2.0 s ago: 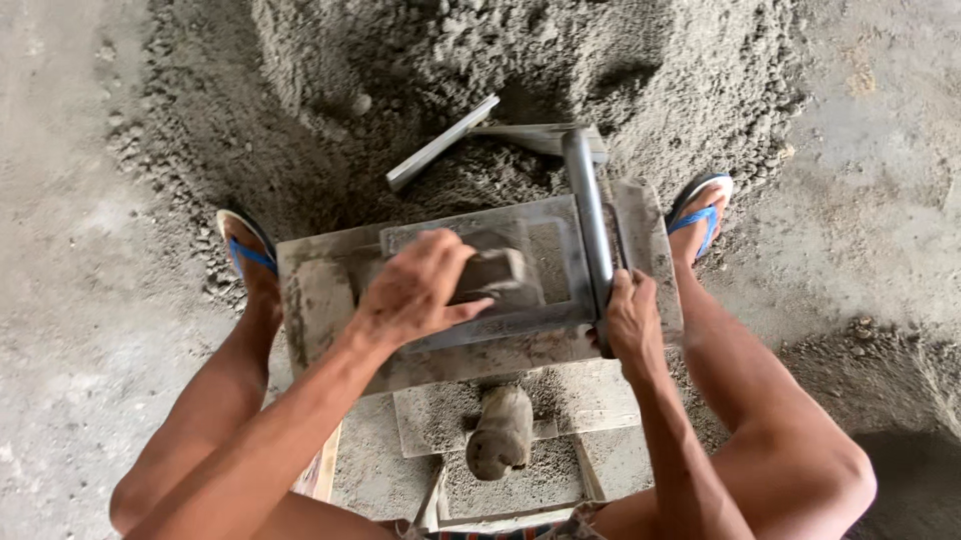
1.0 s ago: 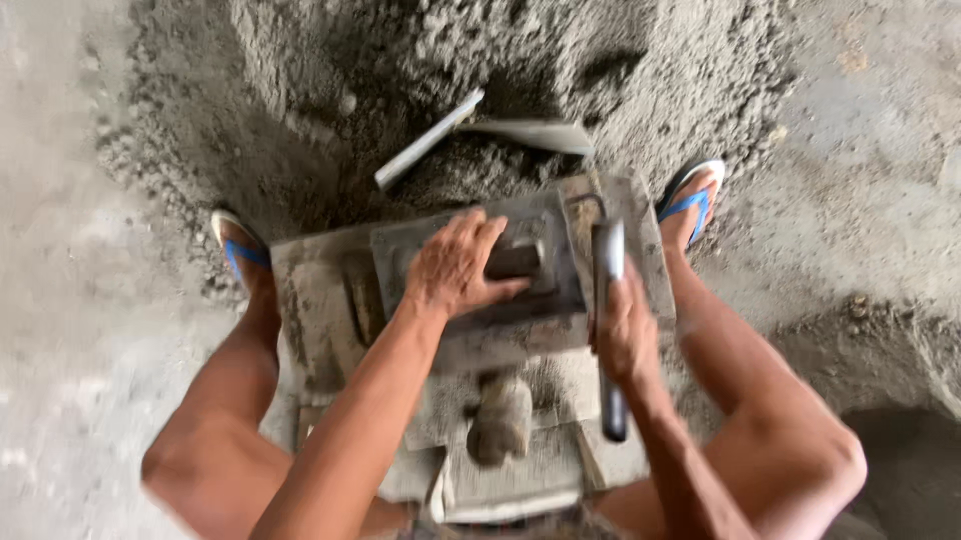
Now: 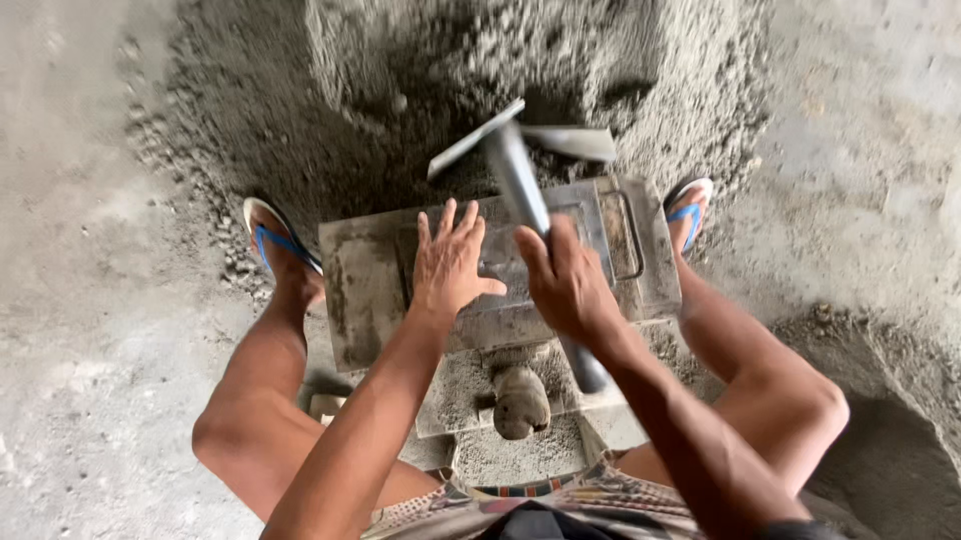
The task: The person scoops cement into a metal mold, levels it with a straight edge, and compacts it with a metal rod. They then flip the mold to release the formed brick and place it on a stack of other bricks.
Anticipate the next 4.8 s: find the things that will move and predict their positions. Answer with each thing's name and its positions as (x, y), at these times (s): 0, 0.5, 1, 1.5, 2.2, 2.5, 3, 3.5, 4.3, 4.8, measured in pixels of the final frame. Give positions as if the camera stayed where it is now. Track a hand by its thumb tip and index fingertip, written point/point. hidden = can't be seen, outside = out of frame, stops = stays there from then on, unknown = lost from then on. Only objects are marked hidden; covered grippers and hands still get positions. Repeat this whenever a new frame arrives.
rectangular metal mold with handles: (508, 252) (508, 252) (508, 252) (508, 252) (508, 252) (522, 272) (516, 256) (509, 216) (539, 404) (524, 385)
metal rod: (544, 252) (553, 298) (556, 282) (567, 306) (584, 303) (670, 257) (642, 248) stops
dark metal press lid: (503, 252) (512, 251) (517, 251) (519, 249) (511, 259) (524, 265) (519, 255) (511, 210) (545, 446) (536, 467)
gray cement brick: hidden hidden hidden hidden hidden hidden hidden hidden (545, 399) (532, 417)
left hand: (508, 312)/(483, 239) (508, 303)/(485, 235) (513, 301)/(483, 233) (509, 308)/(478, 233) (501, 278)/(468, 219) (414, 233)/(404, 249) (414, 237)/(402, 249) (402, 194)/(391, 209) (440, 395)/(444, 414) (441, 415)/(439, 425)
right hand: (524, 252)/(538, 281) (522, 273)/(534, 307) (521, 271)/(530, 300) (534, 269)/(535, 308) (569, 260)/(564, 299) (650, 243)/(664, 235) (610, 203)/(609, 207) (600, 152)/(599, 165) (649, 377)/(636, 397) (627, 374)/(625, 370)

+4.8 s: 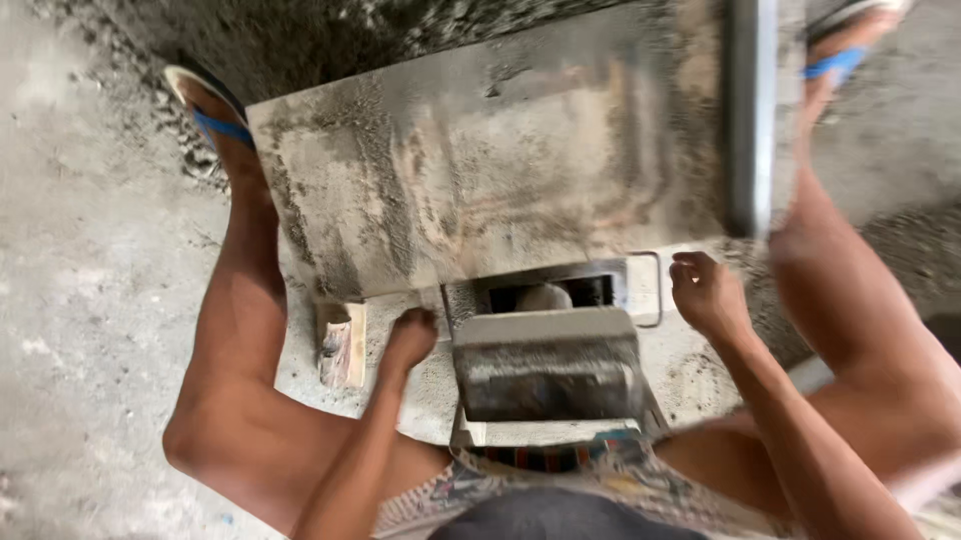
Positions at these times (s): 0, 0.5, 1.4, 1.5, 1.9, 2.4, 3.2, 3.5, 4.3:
dark metal press lid: (548, 375) (553, 372) (297, 179) (291, 199) (315, 216) (315, 216) hidden hidden hidden
gray cement brick: (544, 330) (544, 330) (544, 330) (544, 330) (544, 330) (395, 498) hidden hidden hidden
left hand: (438, 320)/(439, 329) (571, 425)/(565, 367) (344, 198)/(287, 189) (333, 210)/(278, 197) (395, 299)/(426, 295) outside/(255, 504) unknown
right hand: (673, 277)/(671, 269) (635, 440)/(624, 401) (307, 175)/(274, 143) (333, 175)/(287, 138) (741, 301)/(726, 272) (526, 400)/(509, 395) unknown

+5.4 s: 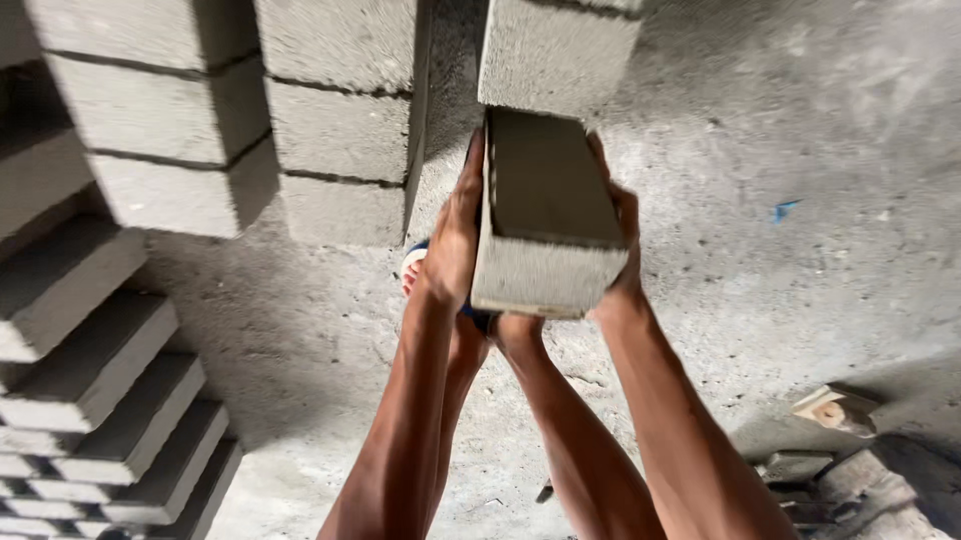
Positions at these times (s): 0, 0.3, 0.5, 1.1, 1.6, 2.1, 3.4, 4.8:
gray cement brick: (548, 210) (537, 174) (536, 170) (531, 176) (536, 168) (536, 168) hidden hidden
black rectangular base plate: (526, 312) (523, 245) (522, 240) (522, 244) (497, 271) outside outside outside
left hand: (473, 184)/(485, 139) (479, 106)/(502, 85) (466, 89)/(487, 79) (462, 84)/(476, 74) (464, 258)/(452, 214) unknown
right hand: (610, 194)/(590, 147) (593, 180)/(578, 148) (587, 175)/(577, 149) (569, 179)/(562, 162) (569, 257)/(560, 239) outside outside outside

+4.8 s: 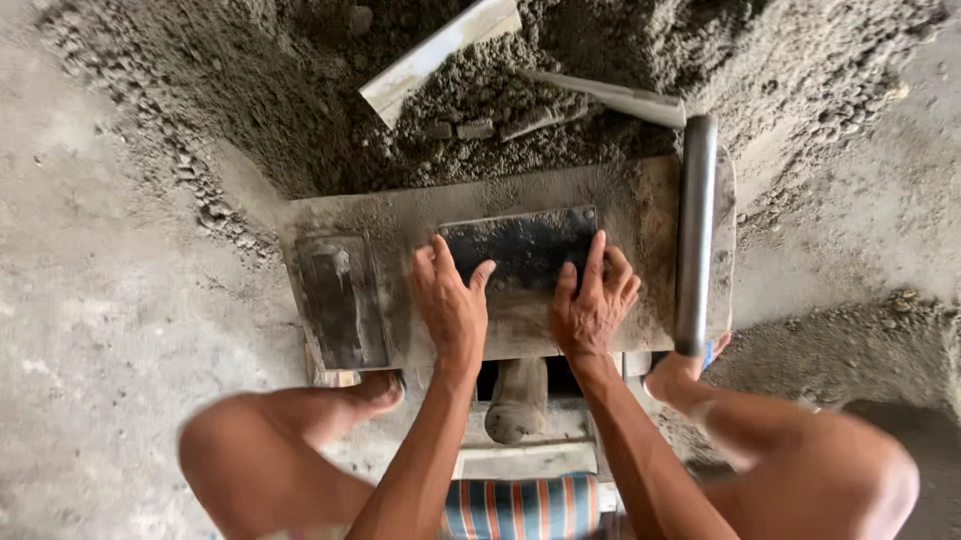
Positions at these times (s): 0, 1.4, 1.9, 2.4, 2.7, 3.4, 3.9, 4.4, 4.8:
rectangular metal mold with handles: (526, 378) (536, 366) (532, 405) (532, 252) stops
pale flat scraper blade: (440, 57) (440, 57) (440, 57) (440, 57) (445, 45) outside outside (418, 24) outside
gray flat scraper blade: (613, 98) (613, 98) (613, 98) (613, 98) (572, 82) outside outside outside outside
left hand: (497, 275)/(441, 250) (451, 358)/(454, 363) (369, 397)/(386, 391) (369, 249)/(386, 258) (407, 90)/(393, 61) outside outside (413, 68)/(422, 71) (402, 85)/(397, 64)
right hand: (571, 275)/(603, 241) (623, 355)/(625, 354) (705, 381)/(677, 411) (684, 224)/(675, 248) (619, 116)/(608, 116) outside outside outside/(599, 5) (612, 24)/(618, 40)

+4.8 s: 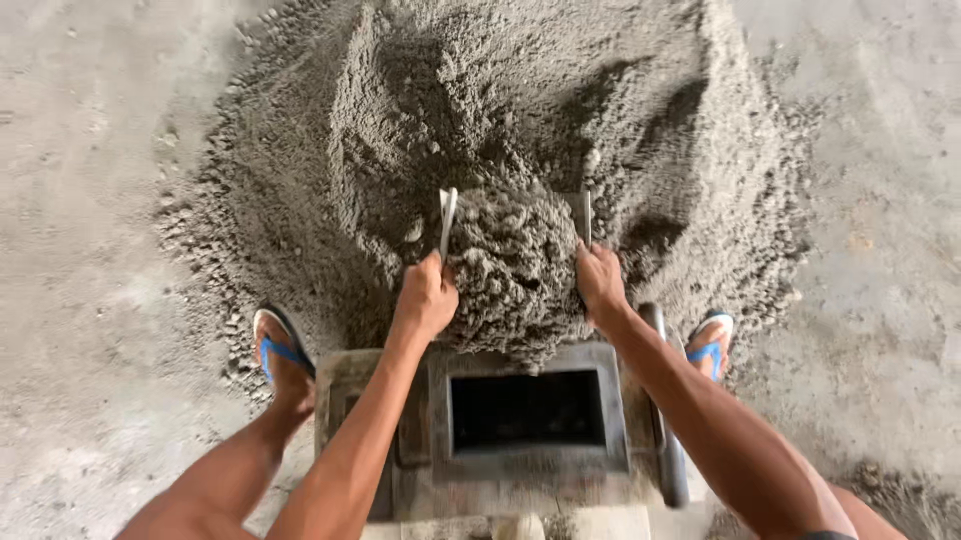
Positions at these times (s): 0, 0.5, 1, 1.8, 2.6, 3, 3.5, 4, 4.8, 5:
pale flat scraper blade: (446, 233) (459, 300) (514, 341) (414, 325) (474, 391) (535, 401) (465, 360) (462, 371) (388, 355) (452, 229)
gray flat scraper blade: (584, 225) (614, 295) (574, 374) (483, 318) (561, 393) (536, 398) (506, 404) (587, 409) (675, 343) (587, 213)
left hand: (442, 281)/(438, 268) (451, 360)/(448, 347) (483, 381)/(481, 371) (419, 346)/(404, 330) (493, 466)/(466, 428) (486, 426)/(525, 406) (453, 439)/(447, 404) (453, 446)/(449, 402) (385, 384)/(373, 367) (443, 264)/(432, 238)
right hand: (577, 255)/(581, 262) (617, 327)/(605, 357) (635, 441)/(610, 420) (505, 326)/(512, 324) (596, 457)/(584, 410) (583, 492)/(565, 492) (580, 422)/(547, 404) (642, 479)/(606, 438) (658, 371)/(666, 380) (594, 247)/(601, 243)

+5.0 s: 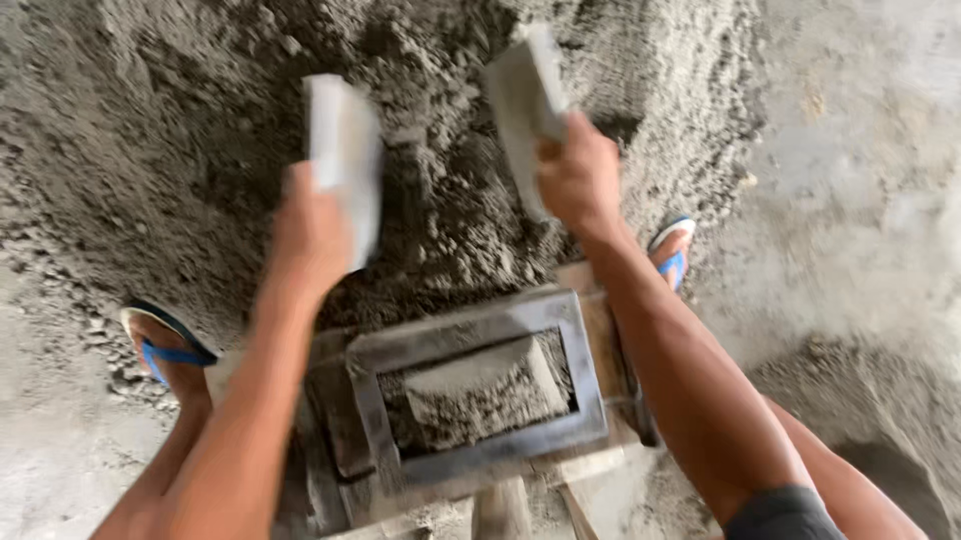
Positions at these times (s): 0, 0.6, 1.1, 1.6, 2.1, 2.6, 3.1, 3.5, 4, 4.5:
rectangular metal mold with handles: (476, 390) (482, 386) (495, 433) stops
metal rod: (634, 382) (634, 382) (634, 382) (634, 382) (634, 382) (639, 345) (664, 344) outside outside outside
wooden tamper block: hidden hidden hidden outside outside (489, 490) (506, 418) (526, 479) (488, 417) (485, 435)
pale flat scraper blade: (344, 168) (381, 193) stops
gray flat scraper blade: (529, 117) (522, 161) stops
left hand: (342, 221)/(319, 185) (324, 402)/(333, 407) (70, 517)/(90, 500) (274, 529)/(230, 524) outside (572, 536)/(511, 449) (591, 447)/(546, 396) (589, 469)/(551, 404) (441, 487)/(422, 391) (451, 490)/(421, 397)
right hand: (543, 165)/(552, 158) (613, 357)/(610, 350) (304, 445)/(323, 435) outside outside (621, 328)/(637, 319) (663, 331)/(664, 331) outside/(851, 538) outside outside

